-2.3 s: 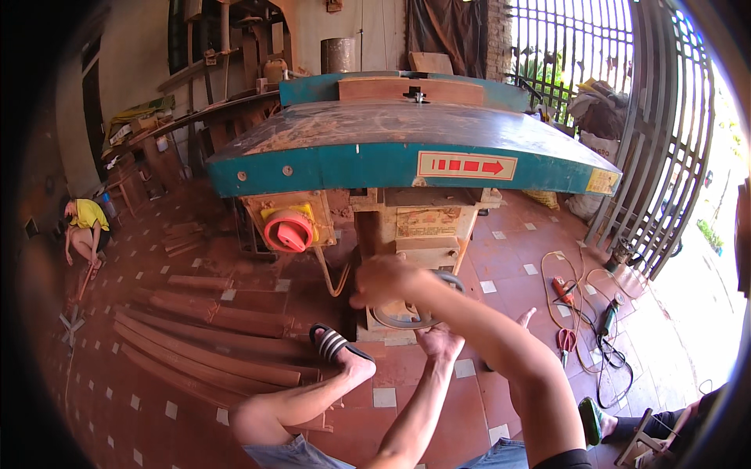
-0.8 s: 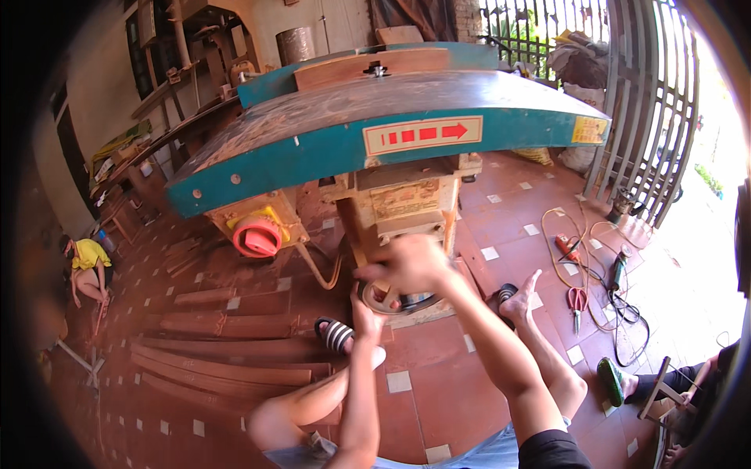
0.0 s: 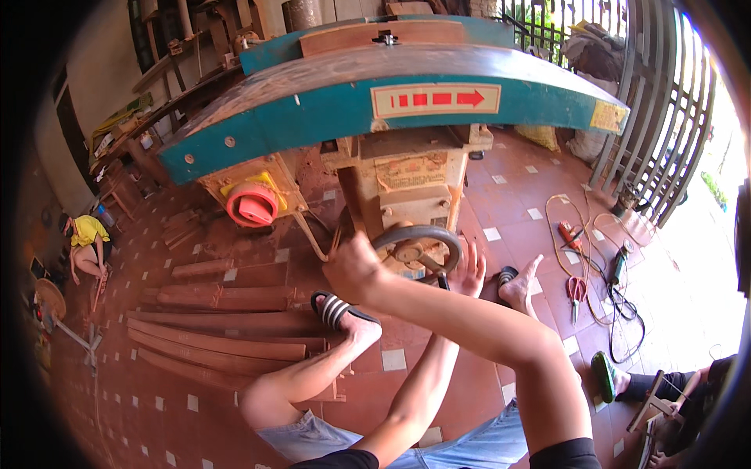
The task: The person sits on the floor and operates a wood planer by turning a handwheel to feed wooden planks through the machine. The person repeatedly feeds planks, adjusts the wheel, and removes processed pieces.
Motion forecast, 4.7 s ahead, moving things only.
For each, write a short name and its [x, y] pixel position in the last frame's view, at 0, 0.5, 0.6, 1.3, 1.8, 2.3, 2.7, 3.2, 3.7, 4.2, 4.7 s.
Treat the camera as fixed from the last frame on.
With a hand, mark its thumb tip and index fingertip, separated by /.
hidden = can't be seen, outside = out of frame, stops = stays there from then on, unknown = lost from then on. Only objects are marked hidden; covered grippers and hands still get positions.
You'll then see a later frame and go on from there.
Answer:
black metal handwheel with crank handle: [415, 254] [401, 259] [417, 256] [409, 257] [415, 258] [416, 256] [412, 257] [400, 261] [422, 254] [411, 263] [416, 258]
left hand: [428, 265]/[442, 250] [362, 248]/[378, 269] [382, 235]/[376, 261] [374, 272]/[395, 266] [376, 243]/[377, 236] [371, 286]/[407, 279] [439, 234]/[414, 230] [378, 274]/[407, 269] [386, 243]/[385, 247] [403, 275]/[431, 276] [383, 238]/[390, 243]
right hand: [349, 279]/[360, 277] [445, 232]/[433, 230] [471, 243]/[455, 238] [353, 285]/[367, 269] [466, 237]/[443, 249] [355, 272]/[371, 252] [468, 246]/[449, 267] [364, 245]/[379, 237] [472, 235]/[450, 248] [368, 246]/[388, 245] [469, 249]/[451, 256]

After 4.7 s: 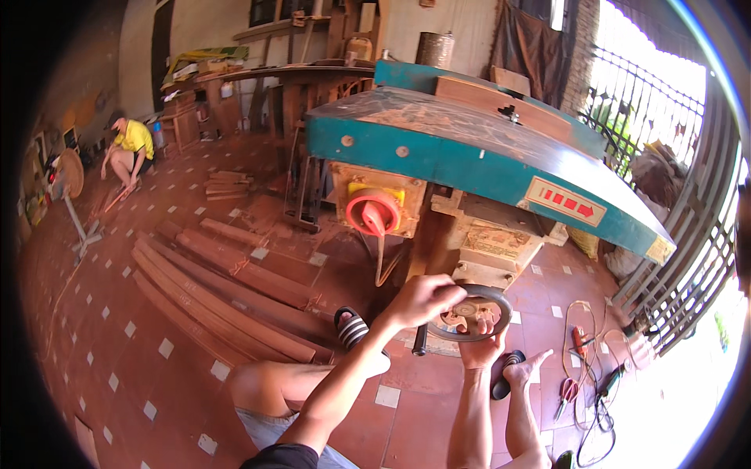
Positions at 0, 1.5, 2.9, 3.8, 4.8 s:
left hand: [452, 287]/[452, 292] [441, 321]/[462, 318] [451, 286]/[446, 296] [405, 289]/[423, 305] [429, 285]/[431, 307]
right hand: [509, 322]/[492, 322] [402, 312]/[419, 296] [509, 315]/[491, 320] [502, 316]/[486, 314] [513, 310]/[493, 311]

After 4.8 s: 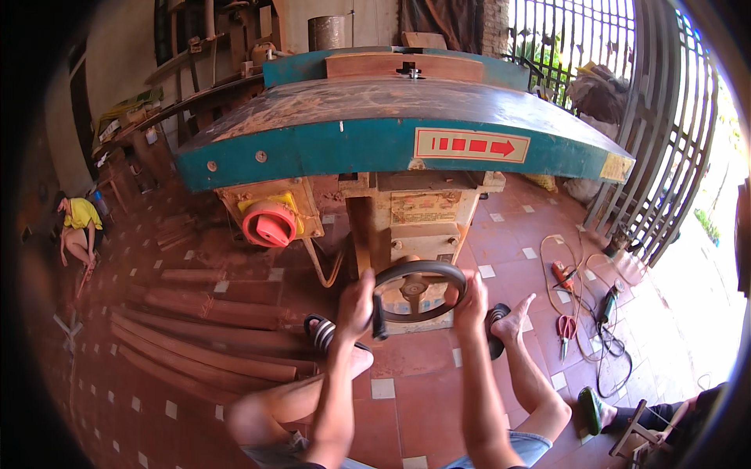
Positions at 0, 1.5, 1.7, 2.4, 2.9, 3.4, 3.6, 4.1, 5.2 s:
black metal handwheel with crank handle: [417, 291] [403, 293] [397, 296] [405, 294] [411, 293] [410, 291] [404, 292] stops
left hand: [364, 276]/[377, 296] [341, 293]/[368, 290] [400, 300]/[421, 286] [383, 273]/[369, 294] [404, 300]/[422, 285] [360, 268]/[367, 304] [346, 278]/[364, 307] [358, 283]/[363, 303] [354, 257]/[367, 259]
right hand: [461, 275]/[439, 283] [422, 284]/[428, 269] [363, 303]/[371, 281] [462, 288]/[436, 298] [347, 298]/[359, 280] [461, 279]/[439, 287] [462, 272]/[438, 285] [351, 289]/[379, 276] [351, 293]/[363, 281]

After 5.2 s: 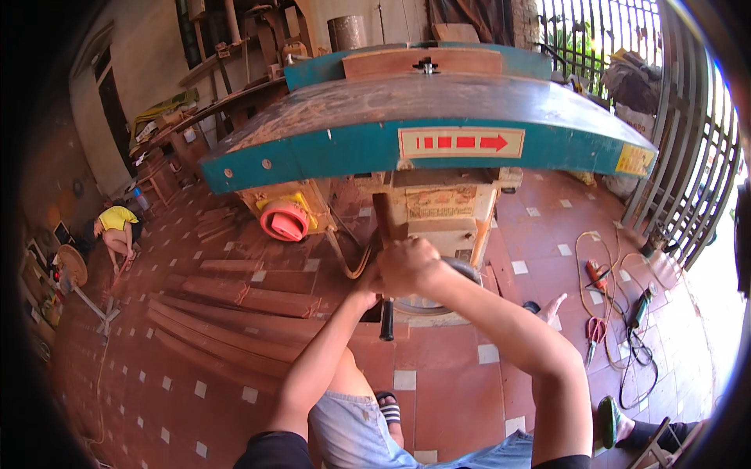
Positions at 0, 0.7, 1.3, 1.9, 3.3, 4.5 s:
black metal handwheel with crank handle: [432, 287] [435, 288] [416, 289] [440, 284] stops
left hand: [392, 248]/[406, 250] [387, 277]/[414, 289] [378, 277]/[408, 274] [400, 265]/[415, 278] [381, 271]/[411, 274] [391, 260]/[393, 290]
right hand: [383, 281]/[397, 270] [471, 335]/[456, 343] [441, 400]/[446, 400] [491, 294]/[493, 291] [400, 279]/[411, 267] [418, 277]/[430, 271]

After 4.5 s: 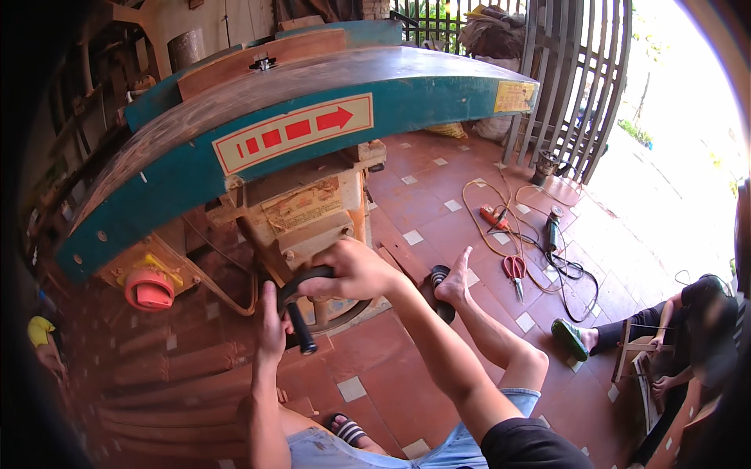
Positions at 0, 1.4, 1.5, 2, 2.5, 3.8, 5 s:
black metal handwheel with crank handle: [327, 298] [312, 303] [320, 303] [313, 304] [333, 296] [335, 291] [319, 300]
left hand: [269, 288]/[286, 317] [273, 310]/[293, 328] [256, 304]/[278, 329] [242, 301]/[261, 294] [272, 304]/[287, 300] [270, 297]/[309, 297] [275, 301]/[307, 300]
right hand: [301, 298]/[311, 285] [269, 320]/[281, 294] [285, 302]/[305, 289] [276, 307]/[289, 297] [385, 264]/[370, 288] [384, 256]/[366, 269] [284, 303]/[288, 288]

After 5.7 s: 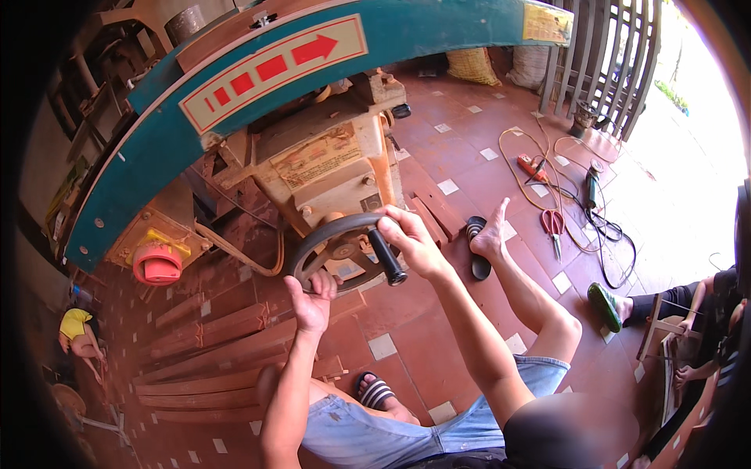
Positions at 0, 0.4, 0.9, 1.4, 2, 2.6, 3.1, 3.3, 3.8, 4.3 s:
black metal handwheel with crank handle: [345, 252] [342, 253] [357, 249] [348, 256] [357, 251] [355, 250] [348, 257] [349, 255] [359, 250] [378, 241]
left hand: [276, 274]/[315, 291] [304, 250]/[311, 269] [294, 245]/[316, 254] [300, 254]/[329, 262] [277, 252]/[318, 248] [293, 242]/[320, 277] [286, 275]/[340, 250] [306, 241]/[334, 254] [308, 258]/[328, 257] [279, 241]/[309, 244]
right hand: [378, 222]/[370, 226] [276, 254]/[305, 242] [423, 227]/[403, 251] [304, 261]/[320, 247] [423, 225]/[395, 243] [398, 235]/[398, 212] [309, 250]/[315, 234] [295, 261]/[304, 248] [282, 288]/[314, 264] [420, 231]/[402, 238]

